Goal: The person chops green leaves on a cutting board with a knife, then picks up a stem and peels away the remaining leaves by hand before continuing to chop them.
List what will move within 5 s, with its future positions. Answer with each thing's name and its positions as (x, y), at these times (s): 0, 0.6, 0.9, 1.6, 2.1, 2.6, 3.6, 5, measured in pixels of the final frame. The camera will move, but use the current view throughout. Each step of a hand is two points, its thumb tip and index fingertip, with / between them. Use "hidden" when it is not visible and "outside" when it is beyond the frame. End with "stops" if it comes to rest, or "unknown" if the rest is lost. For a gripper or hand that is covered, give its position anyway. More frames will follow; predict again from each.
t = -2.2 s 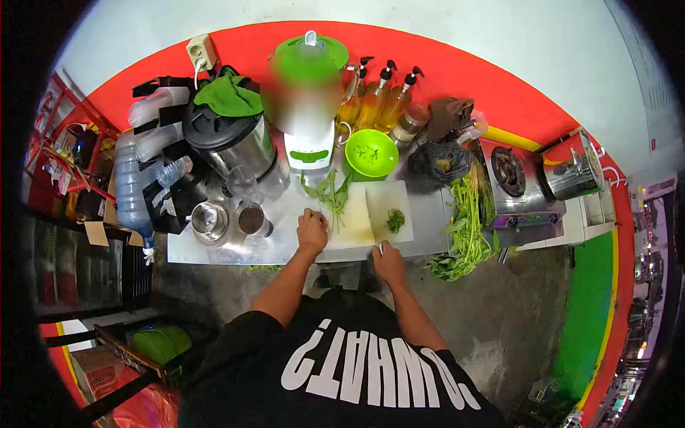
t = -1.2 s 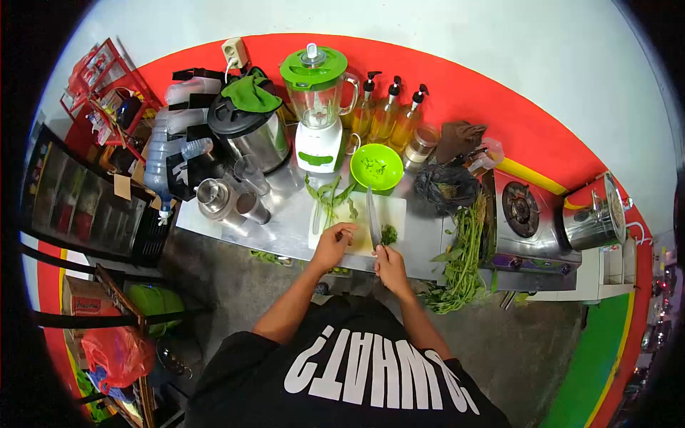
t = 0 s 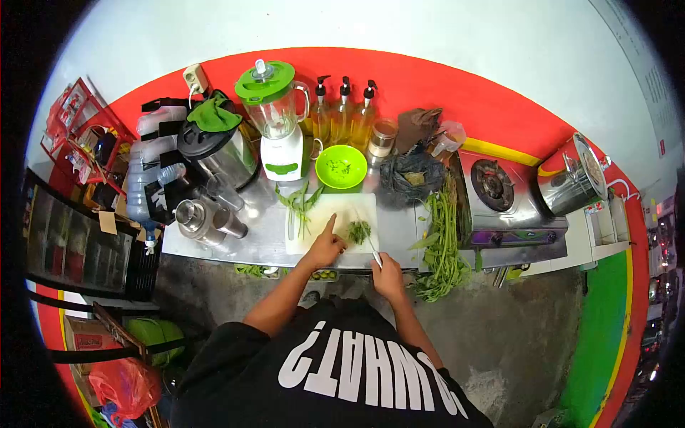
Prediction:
kitchen knife: (371, 245) (335, 209) (327, 209) (331, 209) (332, 208) (328, 210) (302, 223) (307, 221)
leafy green stem: (355, 230) (308, 224) (312, 218) (312, 217) (313, 221) (319, 224) (303, 228) (306, 226)
left hand: (342, 240)/(338, 215) (332, 227)/(335, 227) (324, 222)/(327, 219) (326, 222)/(329, 219) (329, 226)/(332, 221) (328, 230)/(336, 231) (305, 231)/(313, 232) (313, 233)/(321, 230)
right hand: (373, 259)/(377, 256) (351, 241)/(342, 235) (346, 241)/(337, 226) (345, 244)/(340, 222) (345, 244)/(340, 222) (343, 245)/(338, 223) (321, 250)/(315, 223) (322, 249)/(315, 224)

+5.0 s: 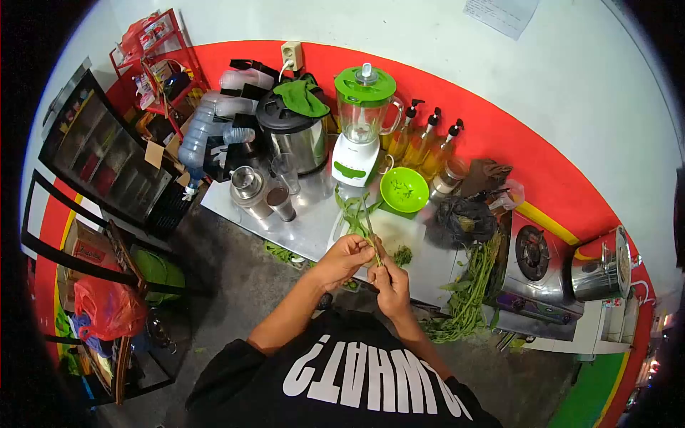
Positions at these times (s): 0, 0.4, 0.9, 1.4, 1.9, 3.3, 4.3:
kitchen knife: (371, 233) (369, 232) (370, 232) (360, 232) (325, 233) (270, 245) (354, 216)
leafy green stem: (368, 238) (367, 236) (371, 241) (358, 239) (332, 239) (282, 255) (358, 235)
left hand: (372, 247)/(379, 246) (365, 242)/(372, 240) (368, 246)/(380, 245) (359, 242)/(366, 243) (326, 243)/(335, 242) (281, 260)/(289, 244) (353, 235)/(368, 227)
right hand: (376, 264)/(376, 238) (374, 264)/(376, 238) (376, 264)/(380, 237) (368, 261)/(364, 238) (340, 265)/(334, 244) (292, 272)/(287, 239) (367, 253)/(366, 236)

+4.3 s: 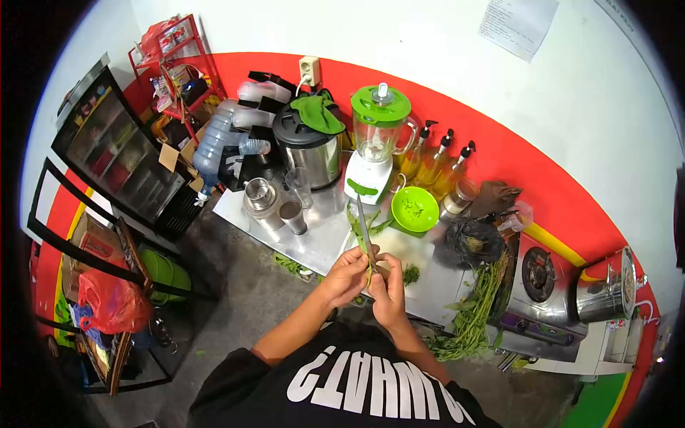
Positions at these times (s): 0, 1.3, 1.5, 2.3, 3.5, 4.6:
kitchen knife: (365, 234) (371, 241) (376, 242) (370, 250) (411, 283) (396, 279)
leafy green stem: (368, 254) (373, 260) (376, 263) (370, 276) (382, 261) (388, 267)
left hand: (364, 253)/(378, 246) (371, 263)/(385, 256) (374, 263)/(388, 256) (370, 278)/(377, 276) (389, 265)/(389, 264) (386, 276)/(381, 272)
right hand: (376, 271)/(376, 255) (378, 281)/(377, 266) (381, 282)/(379, 270) (377, 291)/(376, 278) (407, 310)/(413, 304) (389, 301)/(395, 296)

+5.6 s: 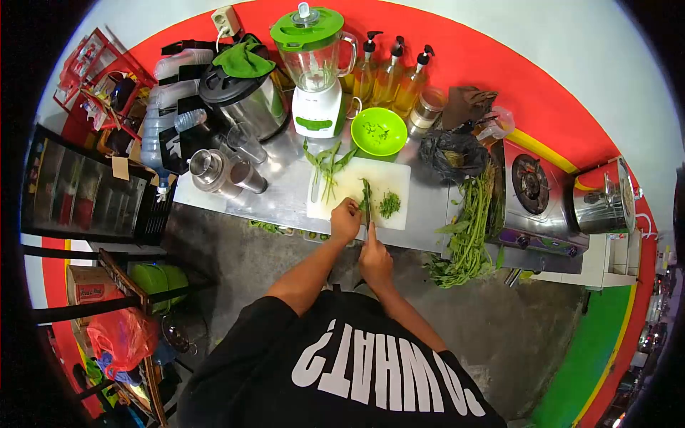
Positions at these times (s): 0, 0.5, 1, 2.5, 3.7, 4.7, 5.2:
kitchen knife: (368, 211) (369, 210) (369, 206) (384, 209) (386, 218) (375, 206) (374, 203)
leafy green stem: (364, 200) (365, 198) (364, 193) (348, 189) (329, 201) (346, 206) (341, 212)
left hand: (357, 209)/(355, 205) (359, 212)/(363, 200) (361, 212)/(364, 201) (342, 195)/(346, 186) (323, 202)/(326, 196) (357, 218)/(364, 212) (355, 227)/(364, 211)
right hand: (365, 242)/(375, 220) (364, 246)/(375, 221) (364, 244)/(373, 215) (388, 238)/(396, 216) (391, 244)/(395, 244) (373, 233)/(382, 236) (372, 230)/(381, 231)

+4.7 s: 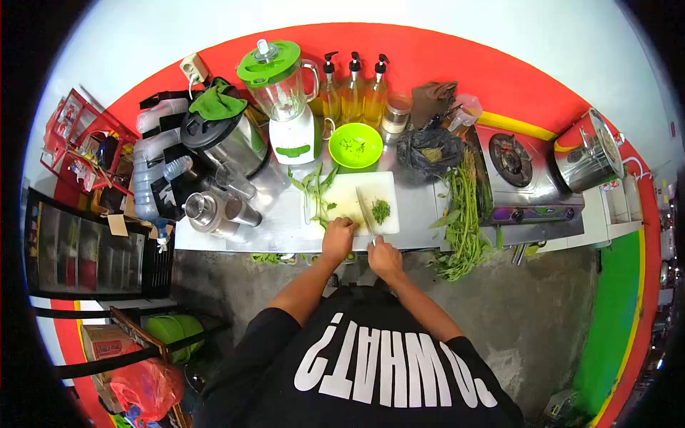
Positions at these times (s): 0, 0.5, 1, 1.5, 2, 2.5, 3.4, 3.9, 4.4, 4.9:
kitchen knife: (366, 215) (365, 213) (361, 210) (359, 210) (358, 213) (355, 210) stops
right hand: (369, 241)/(378, 243) (368, 239)/(376, 238) (363, 236)/(372, 234) (365, 239)/(373, 235) (362, 242)/(371, 238) (361, 239)/(369, 235) stops

